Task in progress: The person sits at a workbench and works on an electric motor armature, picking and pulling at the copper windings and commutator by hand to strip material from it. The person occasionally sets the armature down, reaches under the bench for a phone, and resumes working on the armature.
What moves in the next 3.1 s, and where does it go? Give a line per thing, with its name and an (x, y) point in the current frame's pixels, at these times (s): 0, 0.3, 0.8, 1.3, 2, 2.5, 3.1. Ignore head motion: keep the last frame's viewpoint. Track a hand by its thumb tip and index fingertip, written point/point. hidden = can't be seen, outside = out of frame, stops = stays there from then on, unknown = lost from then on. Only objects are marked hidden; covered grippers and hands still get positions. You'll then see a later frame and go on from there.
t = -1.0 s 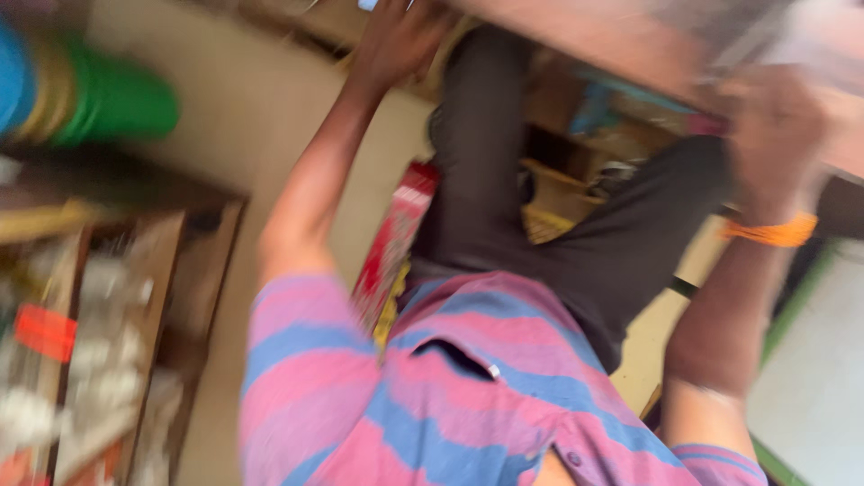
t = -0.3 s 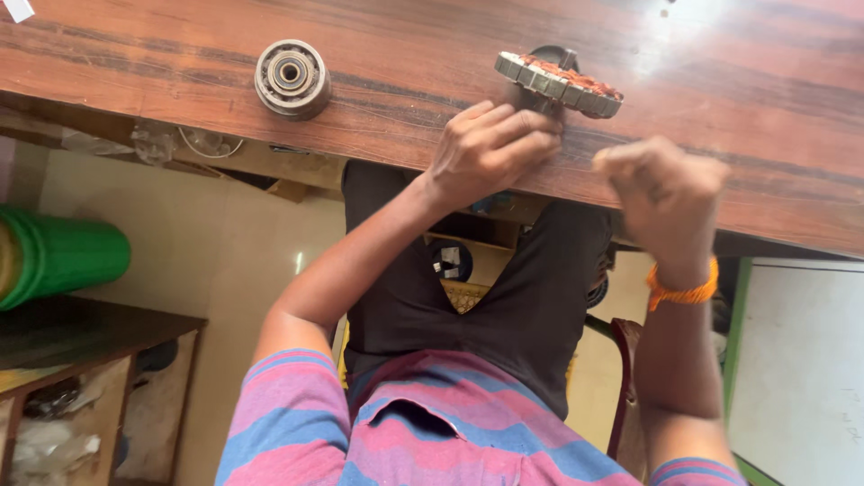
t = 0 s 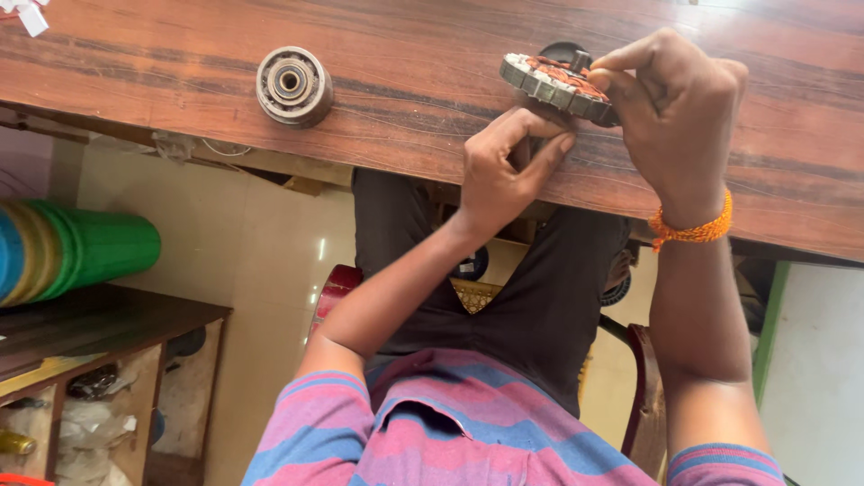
motor armature with copper windings: (560, 88) (565, 92) (577, 96) (561, 90) (555, 89) (567, 95) (561, 87)
left hand: (565, 140)/(559, 137) (560, 130)/(554, 133) (585, 137)/(623, 91) (559, 139)/(573, 132) (555, 117)/(540, 125) (565, 130)/(576, 82) (553, 120)/(537, 125)
right hand: (602, 71)/(612, 74) (615, 57)/(615, 60) (659, 102)/(661, 101) (569, 170)/(565, 169) (586, 63)/(590, 59) (599, 126)/(597, 126) (597, 123)/(599, 120)

